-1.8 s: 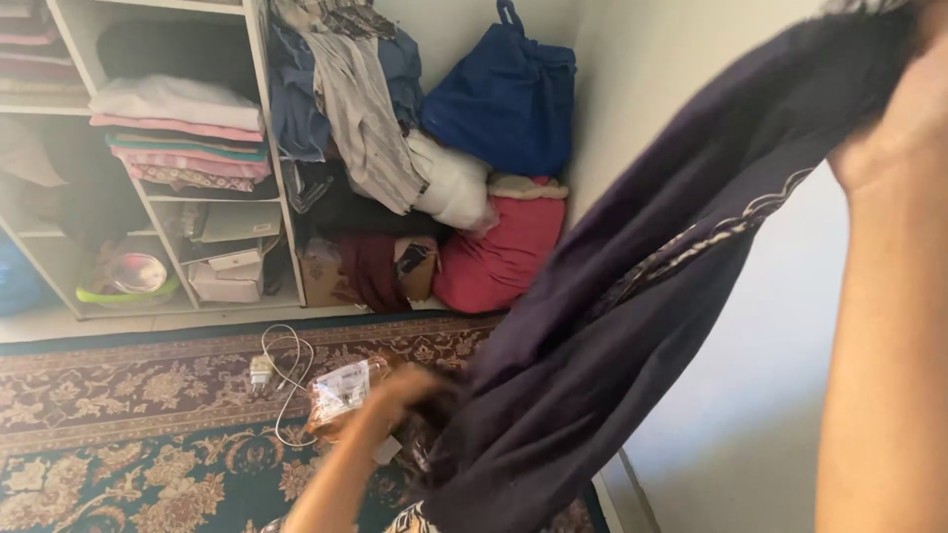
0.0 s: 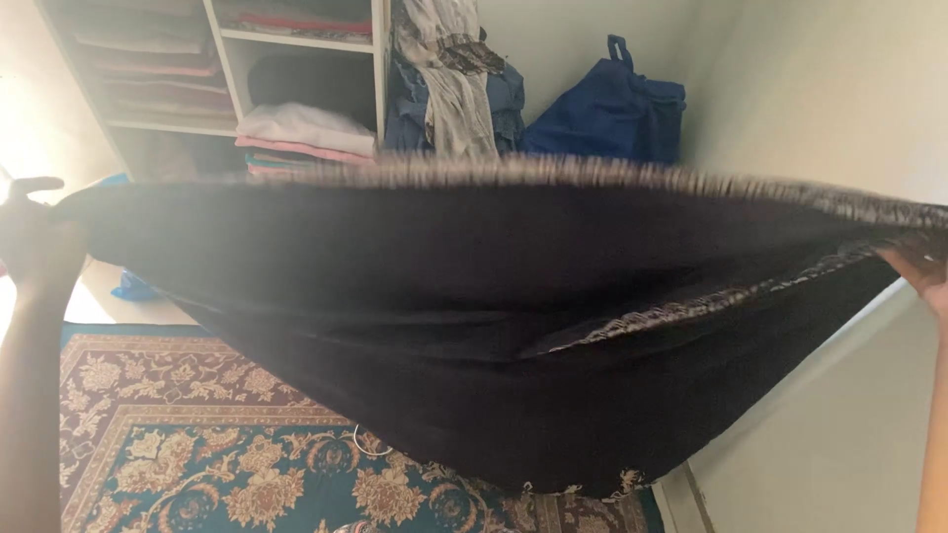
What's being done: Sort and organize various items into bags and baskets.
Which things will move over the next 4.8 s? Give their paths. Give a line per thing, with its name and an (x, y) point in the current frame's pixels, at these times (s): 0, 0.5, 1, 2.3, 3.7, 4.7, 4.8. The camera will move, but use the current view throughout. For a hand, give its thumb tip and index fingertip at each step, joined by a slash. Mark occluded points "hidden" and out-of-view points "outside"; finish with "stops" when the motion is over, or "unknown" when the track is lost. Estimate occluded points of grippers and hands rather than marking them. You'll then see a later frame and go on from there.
dark purple patterned sarong: (489, 311) (486, 323) (480, 356) (422, 360) (547, 315) (552, 260) (522, 345)

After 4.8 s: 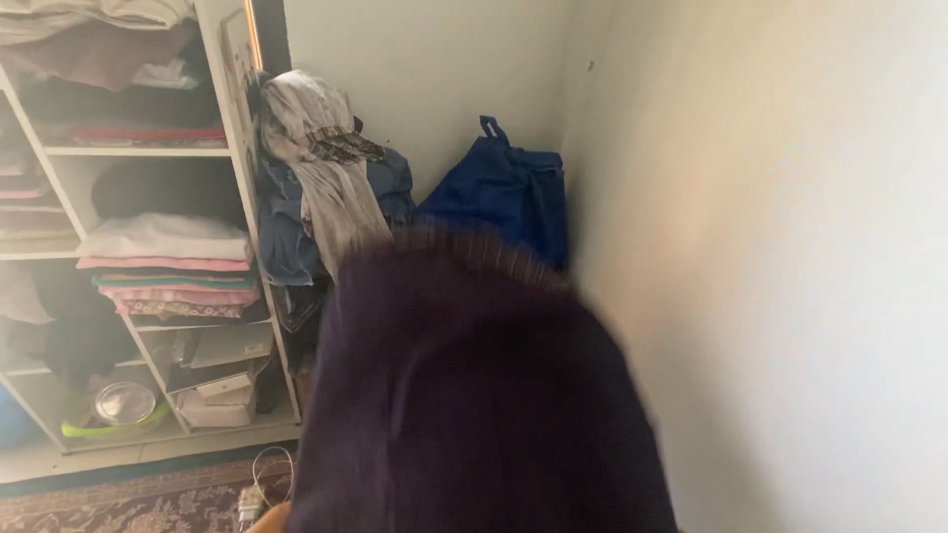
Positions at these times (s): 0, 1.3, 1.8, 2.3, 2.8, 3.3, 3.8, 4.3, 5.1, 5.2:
dark purple patterned sarong: (474, 400) (484, 339) (468, 384) (485, 346) (461, 494) (470, 469) (472, 445) (456, 496) (480, 456) (495, 434)
left hand: (293, 332)/(284, 339) (323, 247)/(320, 240) (329, 248)/(318, 252) (327, 312)/(315, 310) (309, 520)/(303, 515) (385, 412)/(356, 411) (427, 468)/(424, 437) (458, 426)/(470, 398) (466, 406)/(443, 416) (473, 387)/(463, 397)
right hand: (644, 413)/(628, 406) (654, 283)/(650, 268) (631, 289)/(633, 281) (641, 353)/(646, 342) outside (582, 450)/(611, 457) (511, 485)/(529, 461) outside (548, 460)/(551, 467) (571, 421)/(572, 427)

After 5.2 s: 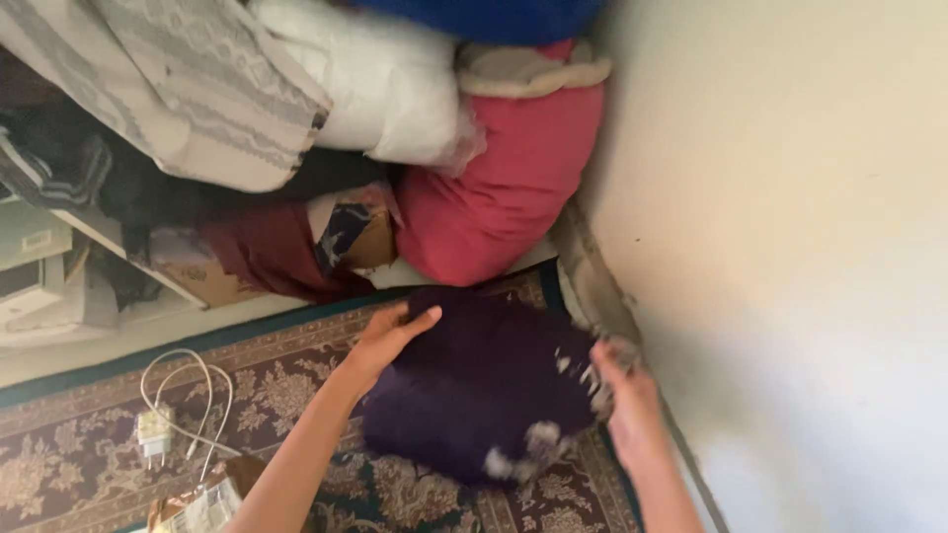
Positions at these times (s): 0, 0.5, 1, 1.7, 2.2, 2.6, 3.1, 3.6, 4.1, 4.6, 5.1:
dark purple patterned sarong: (481, 385) (497, 395) (504, 380) (497, 400) (586, 473) (591, 521) stops
white charger with cable: (157, 429) (157, 429) (157, 429) (157, 429) (157, 429) (157, 429) (157, 429) (157, 429) (202, 451) outside hidden
left hand: (439, 314)/(428, 316) (429, 407)/(409, 438) (486, 413)/(477, 363) (454, 383)/(416, 379) (559, 456)/(543, 417) (462, 433)/(453, 389) outside (174, 453)/(147, 441) (211, 460)/(180, 445) outside unknown
right hand: (601, 352)/(598, 349) (572, 436)/(573, 444) (505, 401)/(525, 359) (549, 399)/(580, 420) (633, 499)/(667, 509) (495, 464)/(528, 415) outside/(239, 501) (187, 451)/(155, 417) (251, 443)/(248, 417) (138, 527)/(66, 456) unknown

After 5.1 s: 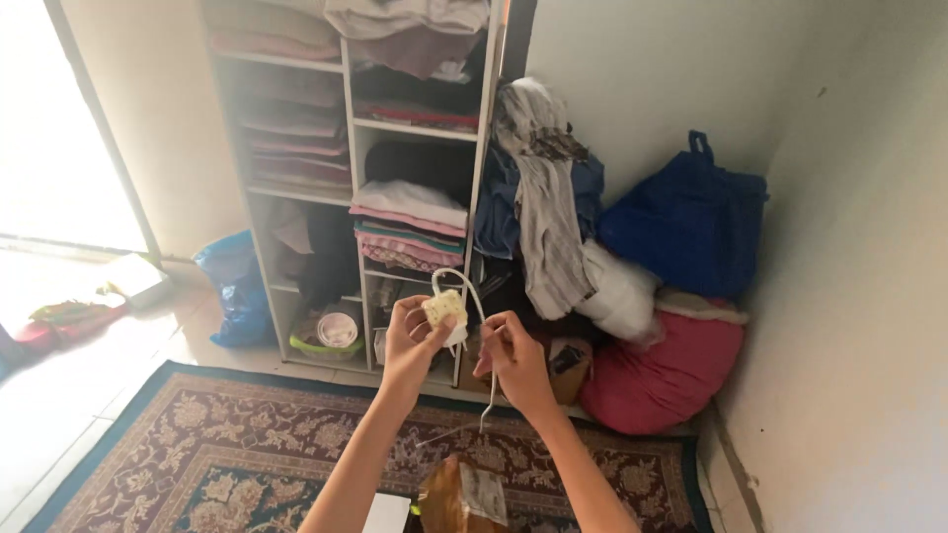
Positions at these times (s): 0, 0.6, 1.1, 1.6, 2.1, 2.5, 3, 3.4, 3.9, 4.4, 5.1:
white charger with cable: (446, 312) (477, 298) (479, 305) (501, 335) (480, 348) (468, 340) (458, 328) (482, 317) (476, 319) (504, 404) (455, 339)
left hand: (450, 322)/(432, 303) (470, 299)/(464, 283) (478, 308)/(467, 288) (495, 338)/(500, 316) (477, 362)/(481, 323) (467, 350)/(463, 318) (456, 335)/(442, 305) (471, 318)/(470, 295) (467, 324)/(463, 296) (503, 410)/(513, 379) (444, 341)/(439, 328)
right hand: (484, 330)/(480, 336) (493, 364)/(477, 397) (503, 373)/(493, 412) (487, 383)/(499, 395) (567, 338)/(591, 345) (506, 335)/(499, 351) (508, 355)/(504, 374) (496, 378)/(489, 412) (511, 379)/(528, 414) (536, 367)/(564, 376) (483, 389)/(472, 421)

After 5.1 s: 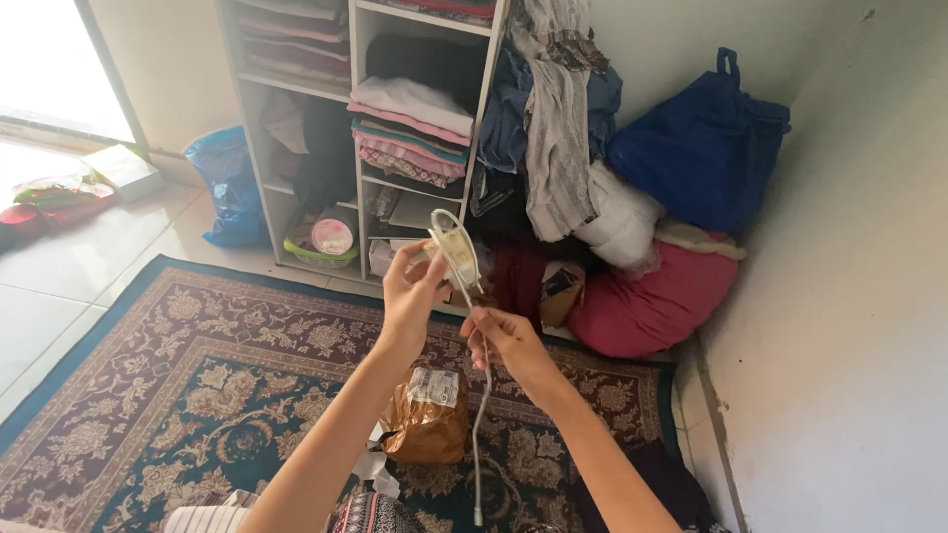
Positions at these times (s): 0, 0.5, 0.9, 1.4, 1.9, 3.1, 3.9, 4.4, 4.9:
white charger with cable: (455, 256) (475, 294) (486, 308) (455, 256) (506, 370) (484, 272) (499, 296) (519, 304) (505, 313)
left hand: (443, 258)/(439, 244) (458, 289)/(477, 271) (480, 314)/(484, 288) (438, 252)/(440, 243) (504, 372)/(519, 346) (471, 272)/(467, 250) (490, 298)/(484, 275) (511, 313)/(505, 278) (495, 310)/(498, 285)
right hand: (481, 308)/(468, 338) (503, 330)/(521, 345) (523, 298)/(536, 324) (486, 313)/(480, 343) (521, 335)/(540, 335) (512, 315)/(489, 327) (559, 300)/(513, 319) (521, 320)/(513, 308) (515, 327)/(507, 326)

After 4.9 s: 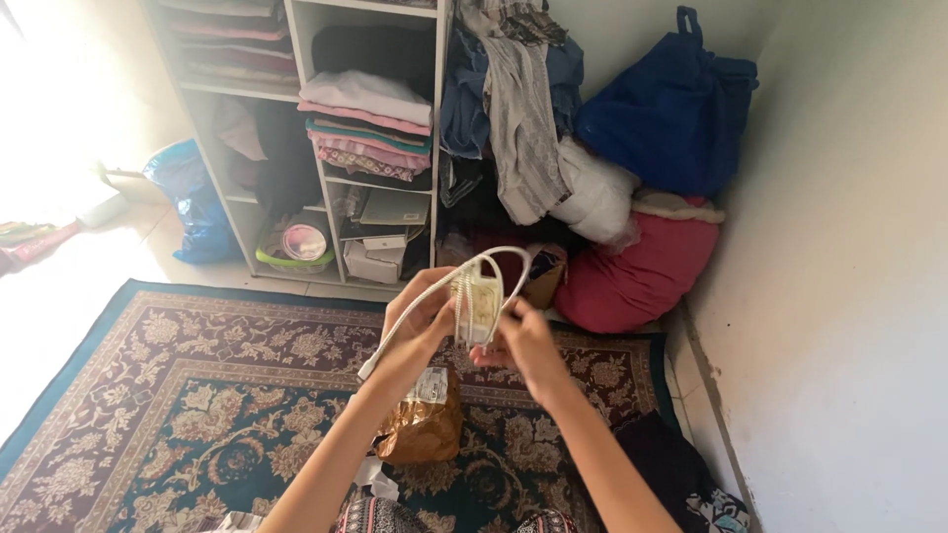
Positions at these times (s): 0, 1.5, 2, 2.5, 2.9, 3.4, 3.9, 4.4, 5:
white charger with cable: (477, 305) (471, 323) (424, 256) (487, 356) (467, 303) (479, 297) (521, 331) (635, 423) outside
left hand: (462, 304)/(465, 277) (464, 331)/(465, 305) (406, 258)/(408, 240) (488, 358)/(489, 323) (461, 308)/(452, 274) (462, 306)/(455, 278) (504, 329)/(511, 307) (638, 442)/(628, 402) outside
right hand: (490, 317)/(483, 317) (585, 257)/(554, 301) (479, 320)/(470, 328) (529, 289)/(517, 295) (508, 326)/(499, 307) (490, 335)/(484, 352) (511, 356)/(512, 326) (633, 448)/(642, 431) outside

